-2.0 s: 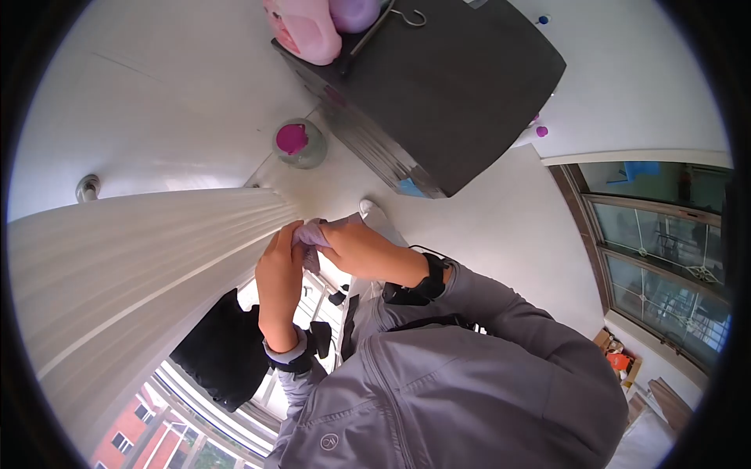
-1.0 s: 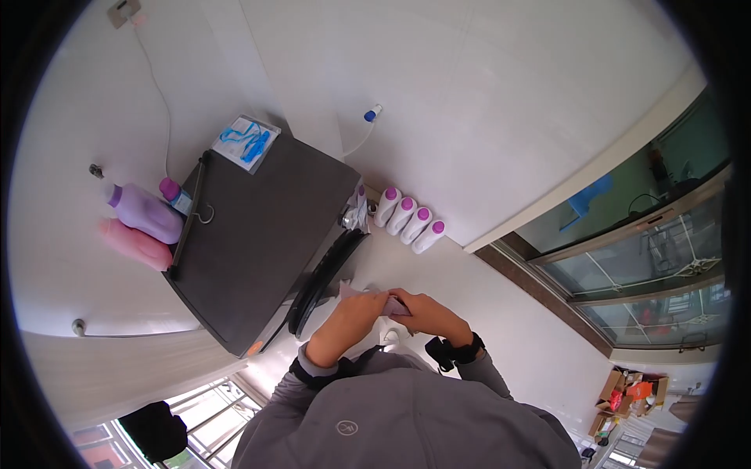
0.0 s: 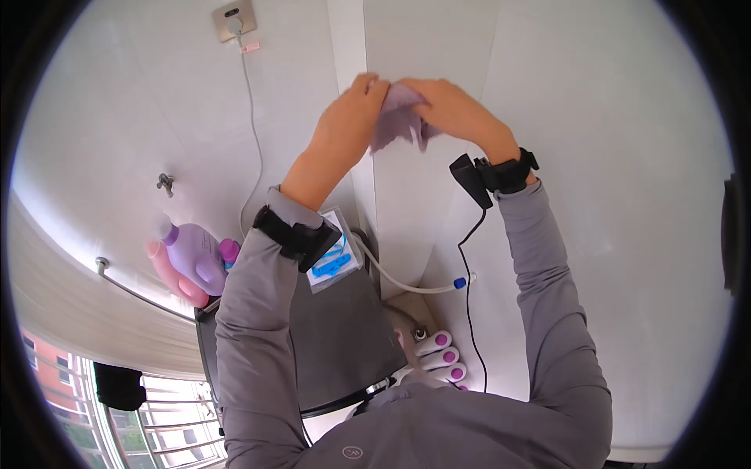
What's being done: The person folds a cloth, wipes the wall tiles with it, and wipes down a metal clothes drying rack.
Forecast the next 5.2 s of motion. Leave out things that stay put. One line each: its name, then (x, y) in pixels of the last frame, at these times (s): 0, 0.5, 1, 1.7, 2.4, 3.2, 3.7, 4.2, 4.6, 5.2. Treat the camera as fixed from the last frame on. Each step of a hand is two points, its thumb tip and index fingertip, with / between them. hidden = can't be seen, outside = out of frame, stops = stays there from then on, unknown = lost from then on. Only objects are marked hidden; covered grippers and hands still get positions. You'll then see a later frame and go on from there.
purple cleaning cloth: (399, 117) (386, 140) (406, 31) (455, 56) (445, 100) (374, 125) (361, 61) (369, 153) (369, 108) (398, 74)
left hand: (373, 115)/(384, 91) (375, 167)/(384, 139) (400, 57)/(412, 17) (451, 76)/(466, 48) (444, 120)/(453, 95) (368, 150)/(355, 128) (353, 95)/(351, 75) (367, 191)/(364, 175) (358, 145)/(359, 129) (400, 93)/(406, 63)
right hand: (420, 109)/(403, 100) (389, 161)/(382, 139) (410, 54)/(408, 17) (452, 80)/(461, 49) (438, 113)/(454, 90) (366, 144)/(350, 128) (347, 83)/(341, 82) (361, 175)/(366, 175) (355, 133)/(346, 129) (420, 83)/(411, 58)

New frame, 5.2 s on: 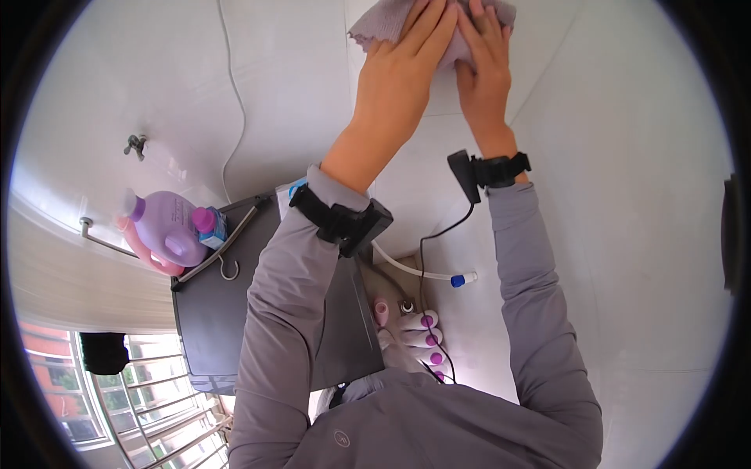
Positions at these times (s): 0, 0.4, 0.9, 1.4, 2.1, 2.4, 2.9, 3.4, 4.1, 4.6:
purple cleaning cloth: (434, 26) (418, 171) (496, 92) (354, 270) (336, 321) (321, 333) (204, 342) (247, 369) (249, 376) (263, 360)
left hand: (432, 56)/(452, 12) (410, 192)/(432, 168) (486, 117)/(503, 93) (358, 299)/(364, 279) (336, 355)/(337, 330) (313, 364)/(318, 344) (207, 369)/(199, 351) (256, 390)/(253, 375) (228, 377)/(219, 364) (246, 361)/(235, 347)
right hand: (468, 47)/(461, 6) (426, 193)/(433, 166) (490, 109)/(509, 85) (374, 296)/(369, 285) (364, 347)/(347, 332) (340, 364)/(330, 345) (222, 363)/(207, 352) (273, 383)/(260, 372) (264, 362)/(253, 345) (278, 339)/(277, 323)

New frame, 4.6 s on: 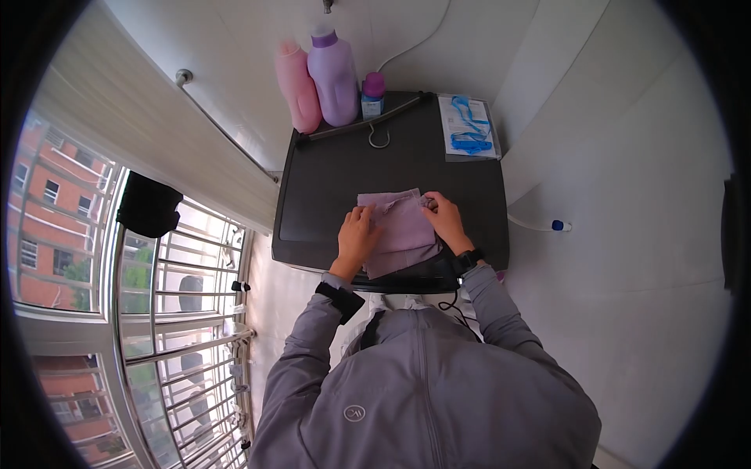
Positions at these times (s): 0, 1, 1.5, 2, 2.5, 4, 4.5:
purple cleaning cloth: (398, 230) (400, 234) (400, 239) (399, 238) (396, 236) (398, 187) (404, 96)
left hand: (379, 225)/(375, 205) (372, 205)/(374, 206) (387, 220)/(380, 216) (389, 226)/(384, 218) (368, 230)/(361, 226) (328, 140)/(345, 120) outside
right hand: (423, 211)/(426, 196) (431, 212)/(429, 202) (424, 227)/(423, 217) (429, 231)/(429, 219) (426, 232)/(431, 226) (455, 146)/(453, 136) (519, 2)/outside

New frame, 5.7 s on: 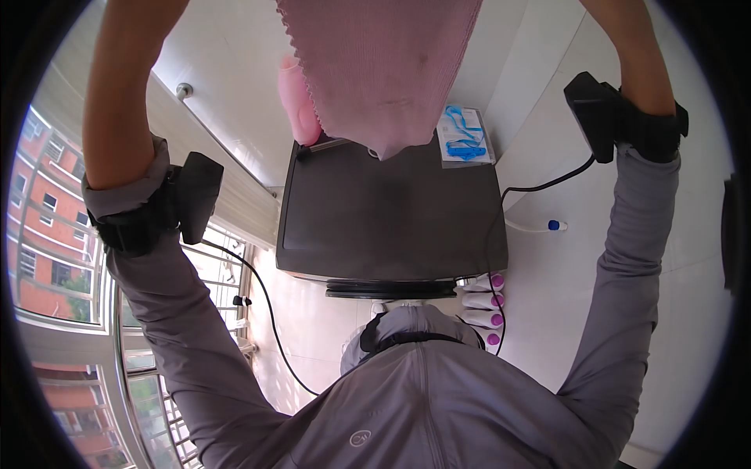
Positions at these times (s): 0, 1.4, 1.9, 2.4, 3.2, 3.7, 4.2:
purple cleaning cloth: (378, 59) (365, 127) (374, 134) (367, 92) (386, 124) (367, 165) (367, 216)

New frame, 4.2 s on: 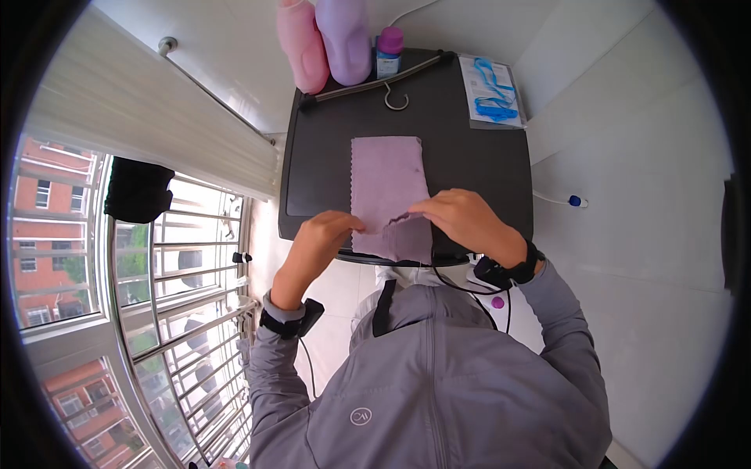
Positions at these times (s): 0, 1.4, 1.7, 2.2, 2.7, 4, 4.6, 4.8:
purple cleaning cloth: (390, 193) (388, 193) (387, 193) (388, 195) (469, 231) (635, 386) (664, 323) (630, 370)
left hand: (348, 231)/(358, 223) (364, 212)/(362, 200) (385, 245)/(387, 216) (362, 186)/(354, 165) (457, 226)/(460, 219) (638, 398)/(644, 401) (651, 355)/(669, 323) (615, 397)/(637, 383)
right hand: (429, 219)/(415, 209) (429, 201)/(424, 193) (406, 235)/(395, 200) (393, 235)/(390, 203) (488, 265)/(513, 230) (622, 378)/(629, 394) (644, 330)/(661, 326) (619, 371)/(633, 376)

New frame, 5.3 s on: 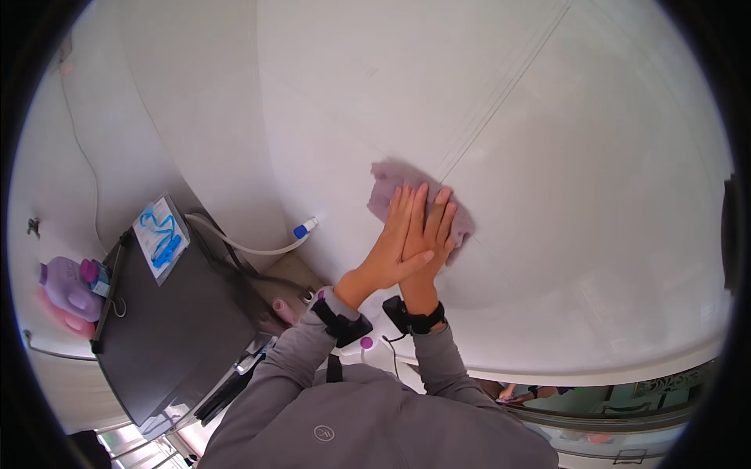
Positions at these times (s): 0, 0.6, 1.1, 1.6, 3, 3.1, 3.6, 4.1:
purple cleaning cloth: (417, 209) (367, 217) (327, 97) (426, 248) (342, 224) (365, 246) (560, 309) (605, 342)
left hand: (433, 254)/(420, 191) (373, 246)/(365, 209) (341, 119)/(337, 74) (436, 292)/(428, 248) (340, 248)/(343, 245) (361, 266)/(363, 258) (542, 355)/(554, 321) (580, 381)/(601, 354)
right hand: (399, 217)/(424, 189) (362, 235)/(366, 209) (310, 118)/(317, 85) (418, 275)/(425, 248) (328, 243)/(325, 221) (354, 263)/(350, 238) (555, 327)/(590, 319) (593, 355)/(620, 357)

